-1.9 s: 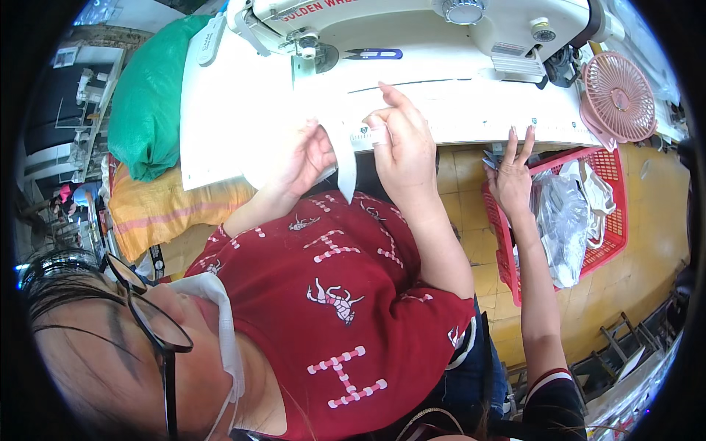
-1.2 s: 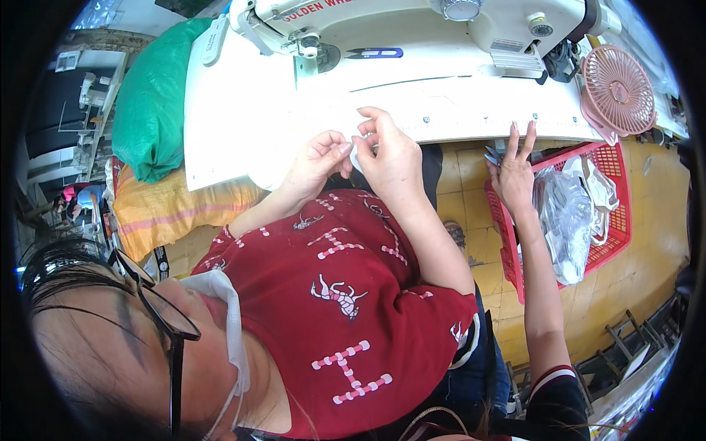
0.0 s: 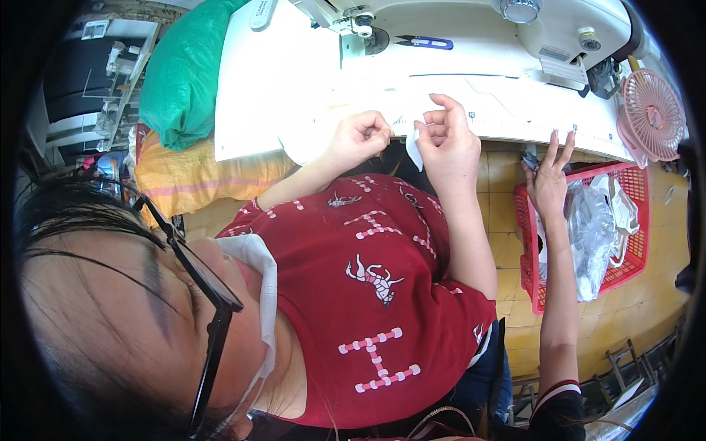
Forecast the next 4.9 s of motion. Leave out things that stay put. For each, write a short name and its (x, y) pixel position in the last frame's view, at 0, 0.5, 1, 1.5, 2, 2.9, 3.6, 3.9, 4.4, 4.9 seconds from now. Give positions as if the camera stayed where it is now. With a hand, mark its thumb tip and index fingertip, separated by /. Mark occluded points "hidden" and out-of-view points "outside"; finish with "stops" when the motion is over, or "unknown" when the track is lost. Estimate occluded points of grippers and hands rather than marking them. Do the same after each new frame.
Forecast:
dark thread snips: (531, 161) (531, 162) (530, 161) (531, 162) (488, 145) (423, 109) (415, 117) (422, 116) stops
left hand: (387, 134)/(386, 139) (354, 137)/(358, 102) (314, 124)/(315, 98) (310, 132)/(315, 116) (305, 138)/(305, 123) (267, 129)/(263, 121) (276, 129)/(271, 113) (278, 129)/(272, 107) (280, 129)/(273, 110) (307, 128)/(300, 110)
right hand: (419, 127)/(432, 100) (411, 96)/(410, 81) (391, 111)/(394, 104) (340, 119)/(335, 93) (378, 104)/(384, 81) (426, 99)/(431, 86) (434, 102)/(469, 80) (436, 102)/(463, 81) (439, 101)/(474, 81) (438, 102)/(472, 81)

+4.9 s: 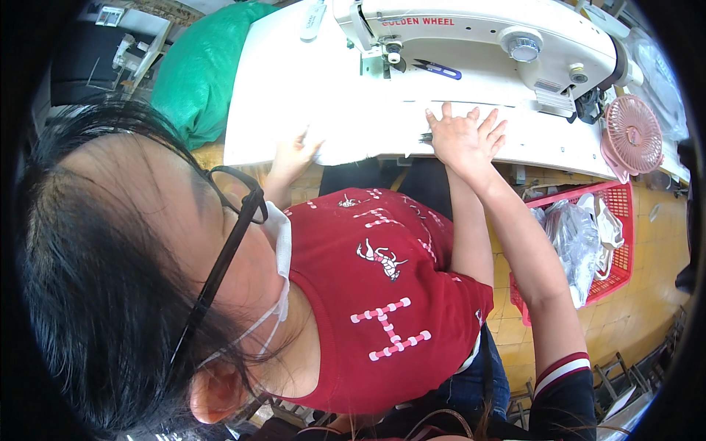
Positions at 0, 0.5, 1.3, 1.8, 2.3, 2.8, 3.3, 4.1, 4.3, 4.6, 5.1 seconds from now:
dark thread snips: (427, 138) (423, 136) hidden hidden (381, 142) (389, 145) (506, 121) (547, 138) stops
left hand: (321, 141)/(315, 123) (332, 137)/(328, 118) (333, 145)/(323, 127) (336, 142)/(328, 120) (341, 144)/(333, 122) (338, 141)/(334, 121) (336, 149)/(332, 132) (320, 147)/(316, 133) (342, 150)/(339, 134) stops
right hand: (443, 126)/(474, 109) (431, 131)/(442, 117) (618, 418)/(605, 423) (663, 353)/(623, 385) (393, 134)/(387, 132) (398, 136)/(398, 132) (510, 124)/(503, 108) (544, 137)/(545, 120) stops

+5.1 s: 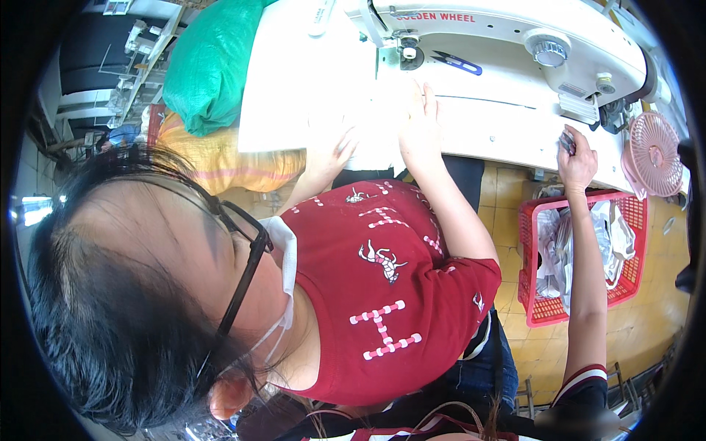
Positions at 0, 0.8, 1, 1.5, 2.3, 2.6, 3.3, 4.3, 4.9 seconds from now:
dark thread snips: (567, 142) (567, 145) (567, 142) (566, 140) (619, 252) (643, 308) (665, 332) outside outside
white shoe upper with grey eyelet panel and navy heel: (375, 127) (375, 127) (375, 127) (375, 127) (375, 127) (603, 251) (655, 281) (616, 413) outside
grey curved strip: hidden hidden hidden (434, 130) (434, 130) (609, 233) hidden (617, 418) outside
flat white shoe upper with gold trim: hidden hidden hidden hidden hidden hidden hidden (437, 316) (450, 301)
left hand: (357, 142)/(355, 126) (355, 143)/(353, 127) (354, 142)/(355, 129) (345, 165)/(347, 144) (306, 263)/(326, 276) (316, 263)/(341, 278) (492, 153)/(503, 108) (451, 307)/(448, 290) (461, 300)/(459, 283)
right hand: (563, 141)/(566, 126) (563, 143)/(567, 129) (564, 140)/(567, 127) (563, 141)/(567, 125) (599, 258)/(622, 192) (620, 286)/(673, 251) unknown

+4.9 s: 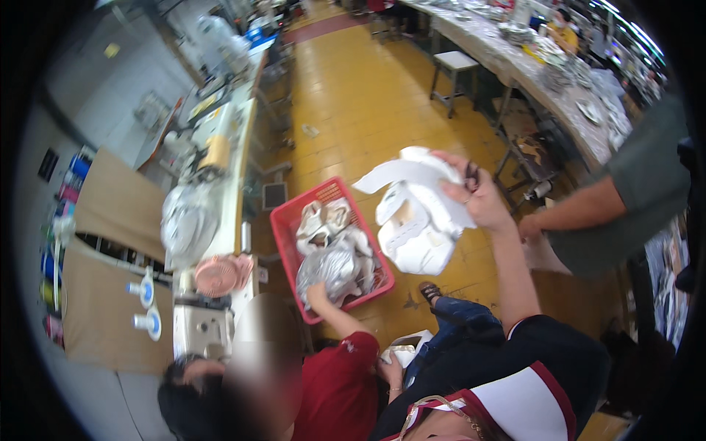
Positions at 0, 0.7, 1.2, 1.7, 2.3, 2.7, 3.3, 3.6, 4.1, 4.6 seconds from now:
dark thread snips: (472, 176) (573, 196) (573, 149) (558, 91) (543, 56) (536, 42) (536, 83) (535, 80) (543, 78) (530, 64)
white shoe upper with grey eyelet panel and navy heel: (421, 215) (507, 219) (532, 181) (520, 131) (512, 86) (516, 71) (510, 115) (504, 115) (508, 101) (497, 99)
grey curved strip: (414, 173) (543, 174) (553, 130) (526, 80) (514, 42) (526, 37) (539, 80) (538, 78) (546, 75) (545, 68)
flat white shoe upper with gold trim: (406, 353) (389, 296) (411, 225) (432, 142) (468, 54) (491, 39) (494, 54) stops
left hand: (391, 352)/(382, 356) (391, 296)/(381, 298) (413, 216)/(407, 221) (430, 134)/(427, 137) (464, 51)/(462, 54) (486, 33)/(485, 35) (491, 46)/(489, 47) (498, 41)/(499, 38) (527, 62)/(531, 63) (514, 56)/(517, 56)
right hand: (441, 190)/(433, 158) (553, 187)/(557, 166) (562, 142)/(563, 129) (535, 87)/(534, 79) (517, 45)/(518, 40) (530, 40)/(532, 38) (531, 78)/(538, 85) (534, 77)/(534, 82) (544, 76)/(544, 80) (528, 63)/(534, 68)

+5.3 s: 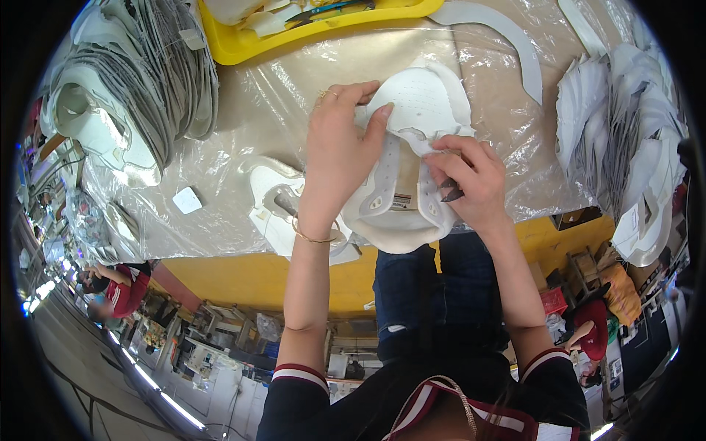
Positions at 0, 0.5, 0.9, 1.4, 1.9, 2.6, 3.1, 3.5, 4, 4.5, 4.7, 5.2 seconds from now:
dark thread snips: (451, 191) (476, 223) hidden hidden outside outside outside (554, 96) (540, 66) (566, 65) (576, 64) (547, 16)
white shoe upper with grey eyelet panel and navy heel: (406, 157) (396, 167) hidden hidden hidden hidden hidden (401, 157) (410, 142) stops
grey curved strip: (507, 29) (507, 29) (507, 29) (507, 29) (507, 29) (507, 29) (507, 29) (507, 29) (489, 26) (493, 34) (474, 7) (474, 7)
left hand: (386, 110)/(375, 88) (381, 141)/(369, 138) unknown

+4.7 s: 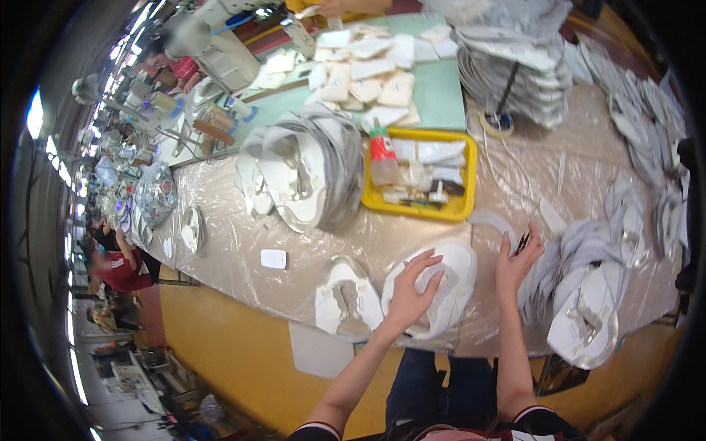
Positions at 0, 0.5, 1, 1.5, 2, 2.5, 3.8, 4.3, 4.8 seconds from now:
dark thread snips: (523, 241) (521, 218) stops
white shoe upper with grey eyelet panel and navy heel: (432, 287) (432, 287) (432, 287) (432, 287) (432, 287) (433, 289) (435, 295) (446, 279) (457, 250)
glue bottle with red label and green cap: (383, 157) (383, 157) (383, 165) (497, 226) (502, 242) (497, 250) (484, 236) (484, 236) hidden
left hand: (443, 272)/(443, 253) outside (185, 437)/outside (305, 397)/(357, 401) (346, 403)/(419, 398) (421, 252)/(422, 240) (425, 272)/(426, 279) (425, 253)/(432, 264) (424, 221)/(442, 235)
right hand: (508, 239)/(532, 226) (460, 174)/(443, 144) (394, 151)/(383, 144) (513, 219)/(506, 206) (522, 239)/(510, 226) (502, 240)/(501, 240) (437, 299)/(440, 281) (440, 313)/(453, 295) (450, 290)/(467, 279)

